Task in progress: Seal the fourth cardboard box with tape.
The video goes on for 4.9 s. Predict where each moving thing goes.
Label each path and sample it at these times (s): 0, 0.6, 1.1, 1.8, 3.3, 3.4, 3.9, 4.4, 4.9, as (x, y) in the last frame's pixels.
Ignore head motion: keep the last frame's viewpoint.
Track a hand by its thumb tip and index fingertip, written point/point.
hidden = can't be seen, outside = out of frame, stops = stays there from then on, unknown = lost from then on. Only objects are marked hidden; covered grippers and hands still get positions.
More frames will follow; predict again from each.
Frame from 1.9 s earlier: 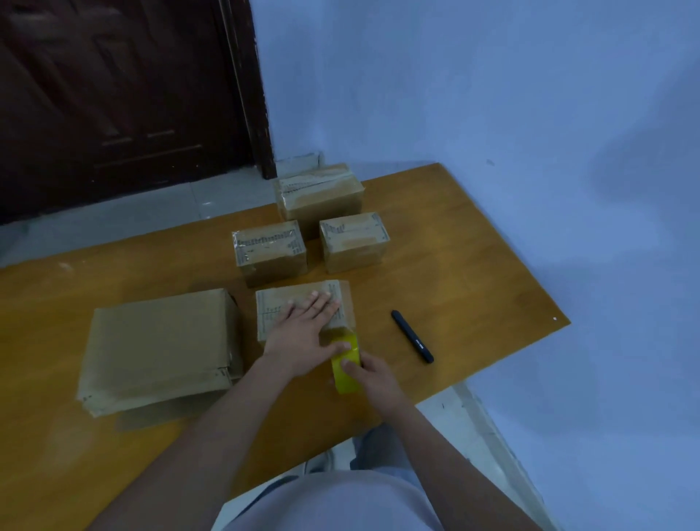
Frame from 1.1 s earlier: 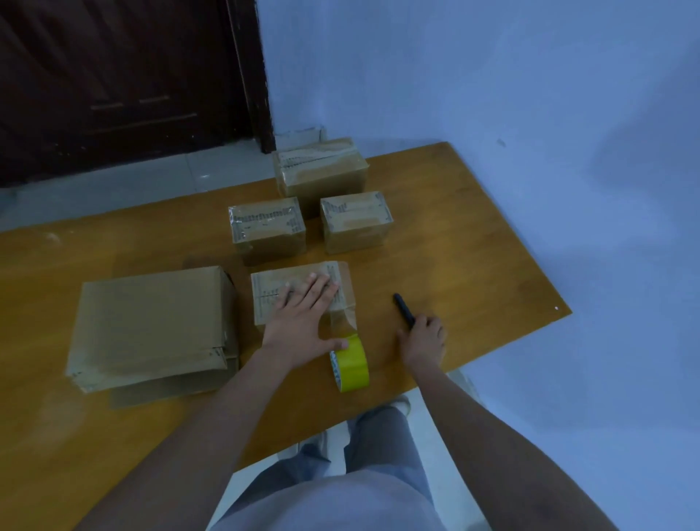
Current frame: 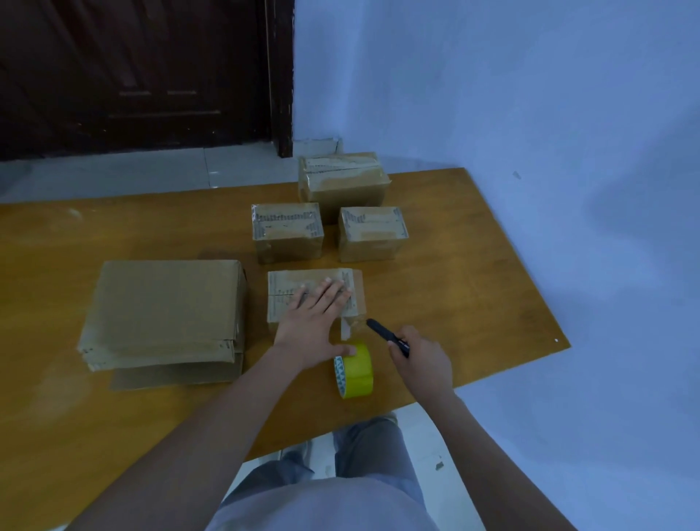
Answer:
yellow tape roll: (354, 371) (355, 369) (352, 370) (370, 365) (371, 359) (371, 360) (372, 357) (374, 350) (382, 357)
left hand: (359, 343)/(348, 280) (360, 344)/(348, 281) (357, 312)/(350, 283) (361, 295)/(346, 281) (364, 278)/(353, 284) (368, 283)/(355, 292) (359, 259)/(356, 263) (346, 326)/(347, 311) (340, 276)/(339, 268)
right hand: (392, 339)/(400, 339) (373, 334)/(372, 328) (349, 340)/(347, 341) (374, 342)/(375, 338) (375, 334)/(372, 336) (375, 333)/(372, 335) (378, 332)/(375, 335) (377, 327)/(374, 329) (380, 330)/(383, 333)

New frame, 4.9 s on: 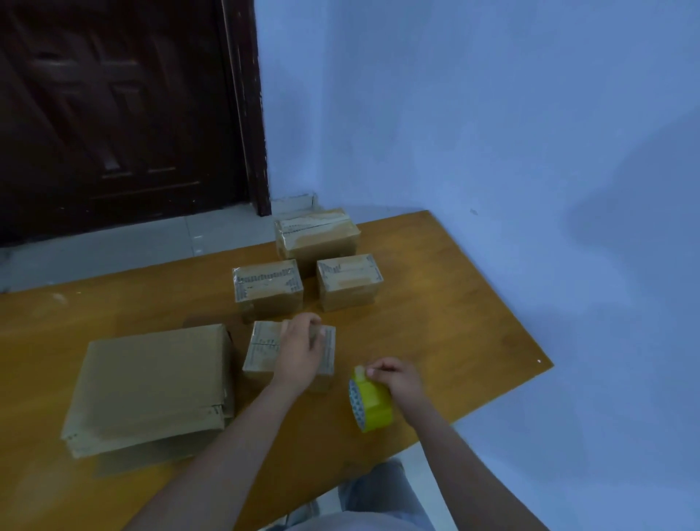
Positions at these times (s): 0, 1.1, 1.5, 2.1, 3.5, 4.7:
small cardboard box: (290, 353) (294, 351) (295, 352) (311, 346) (314, 356) (314, 356)
yellow tape roll: (371, 402) (355, 433) (342, 440) (364, 426) (371, 333) (380, 316)
left hand: (321, 326)/(319, 319) (282, 335)/(255, 317) (281, 335)/(257, 319) (284, 350)/(266, 343) (344, 295)/(336, 306) (257, 312)/(264, 319)
right hand: (365, 374)/(368, 377) (335, 404)/(338, 408) (332, 405)/(332, 407) (352, 390)/(360, 394) (349, 291)/(344, 285) (367, 301)/(389, 313)

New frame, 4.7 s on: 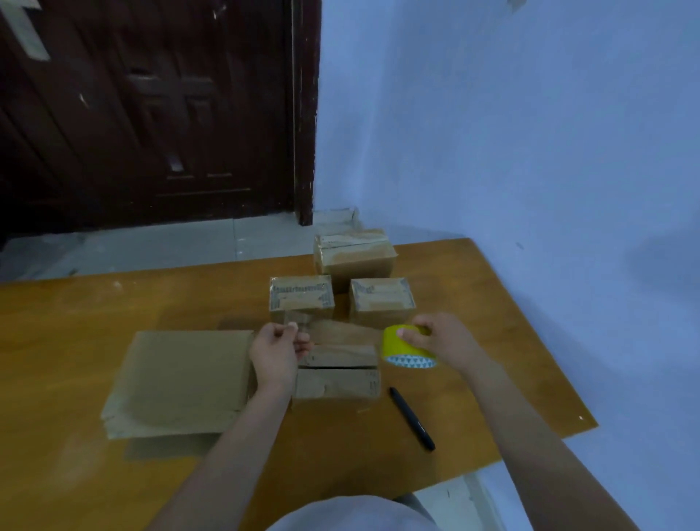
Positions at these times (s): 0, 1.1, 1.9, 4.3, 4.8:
yellow tape roll: (409, 346) (397, 372) (393, 373) (391, 376) (391, 388)
left hand: (288, 325)/(294, 333) (269, 368)/(267, 366) (270, 369)/(272, 364) (290, 371)/(289, 380) unknown
right hand: (397, 329)/(419, 344) (381, 346)/(402, 363) (378, 347)/(395, 367) (379, 347)/(395, 370) (383, 356)/(397, 383)

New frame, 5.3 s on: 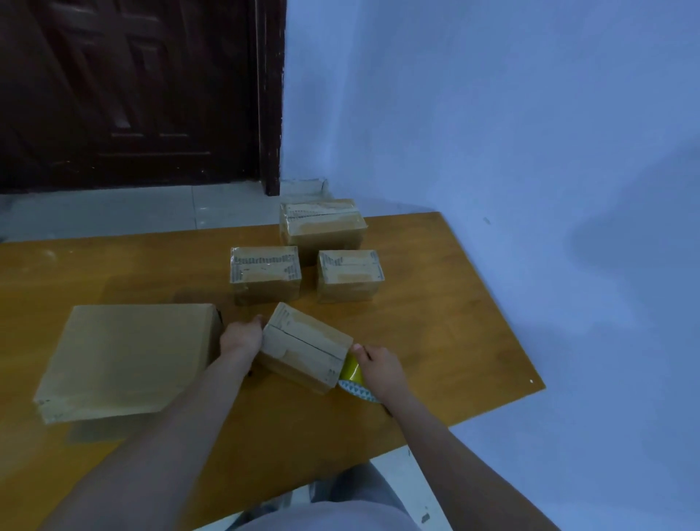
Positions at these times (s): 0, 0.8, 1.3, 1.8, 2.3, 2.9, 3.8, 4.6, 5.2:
small cardboard box: (305, 347) (297, 321) (297, 324) (296, 326) (296, 325) (295, 326) (290, 327) (282, 370) (292, 371)
yellow tape roll: (359, 377) (339, 383) (345, 398) (347, 394) (348, 394) (347, 393) (345, 397) (387, 348) (371, 314)
black pen-shaped cutter: (379, 388) (379, 388) (379, 388) (377, 374) (360, 364) (381, 356) (380, 365) stops
left hand: (259, 316)/(256, 336) (321, 359)/(317, 344) (340, 373)/(319, 330) (342, 380)/(318, 330) (342, 379)/(317, 331) (343, 383)/(316, 331) (322, 357)/(316, 338) (340, 324)/(316, 326) (355, 273)/(355, 285)
right hand: (354, 344)/(366, 370) (336, 374)/(331, 372) (338, 372)/(340, 389) (374, 373)/(377, 373) (355, 364)/(342, 351) (377, 354)/(378, 354) (337, 372)/(333, 371) (379, 323)/(381, 323) (375, 269)/(376, 256)

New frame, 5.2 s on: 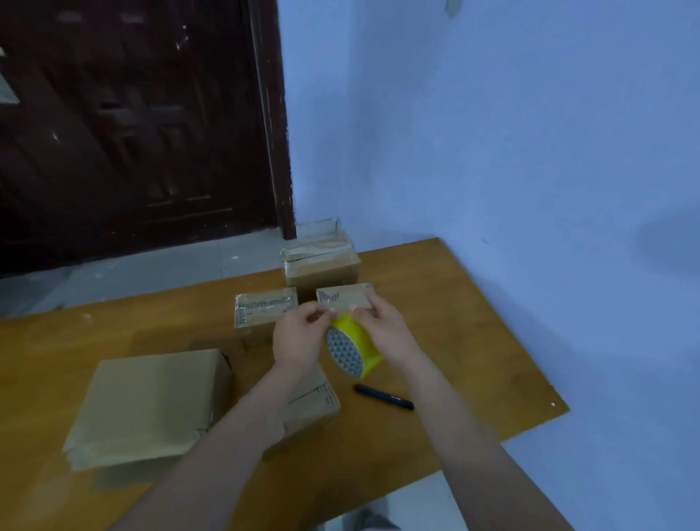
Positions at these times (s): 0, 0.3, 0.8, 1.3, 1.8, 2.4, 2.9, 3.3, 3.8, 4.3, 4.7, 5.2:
yellow tape roll: (353, 346) (350, 337) (330, 350) (330, 376) (345, 382) (333, 404) (336, 421) (337, 426) (349, 438) stops
left hand: (334, 309)/(336, 320) (318, 329)/(324, 331) (301, 305)/(303, 313) (296, 316)/(296, 318) (306, 327)/(301, 313) (306, 341)/(302, 348) (313, 350)/(310, 357) stops
right hand: (350, 303)/(356, 290) (351, 323)/(344, 325) (328, 330)/(336, 351) (326, 373)/(333, 387) (339, 380)/(349, 388) (329, 400)/(339, 416) (339, 400)/(343, 419) (331, 399)/(335, 418) (343, 407)/(353, 427) (340, 405)/(352, 424) (339, 408)/(350, 428) (338, 411)/(346, 431)

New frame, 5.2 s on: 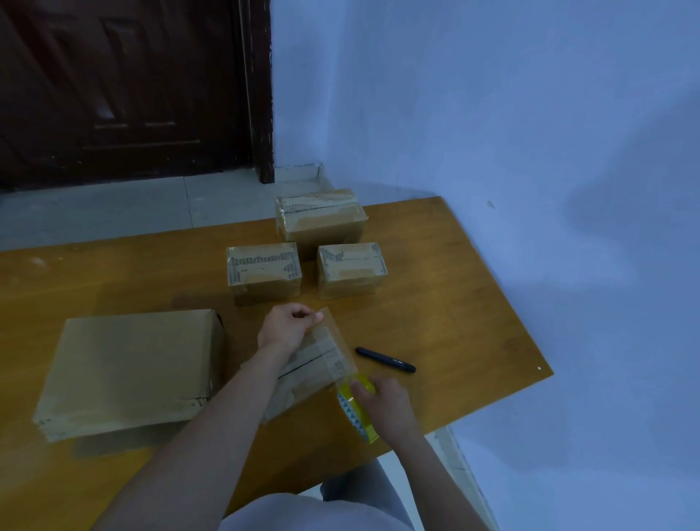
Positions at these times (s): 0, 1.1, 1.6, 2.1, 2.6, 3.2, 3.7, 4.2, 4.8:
small cardboard box: (295, 372) (295, 372) (293, 352) stops
yellow tape roll: (359, 408) (349, 401) (346, 392) (344, 410) stops
black pen-shaped cutter: (385, 359) (385, 359) (385, 359) (385, 359) (384, 364) (367, 391) (371, 380) (377, 367) hidden
left hand: (321, 311)/(317, 316) (320, 286)/(321, 283) (335, 359)/(322, 341) (339, 393)/(319, 339) (346, 385)/(326, 327) (348, 381)/(326, 322) (347, 378)/(326, 320) (344, 395)/(319, 339) (346, 374)/(327, 322)
right hand: (351, 379)/(360, 400) (343, 375)/(345, 395) (344, 382)/(343, 389) (342, 386)/(338, 393) (379, 365)/(383, 353) (358, 391)/(367, 391) (368, 378)/(374, 378) (375, 366)/(377, 359) (340, 383)/(339, 381)

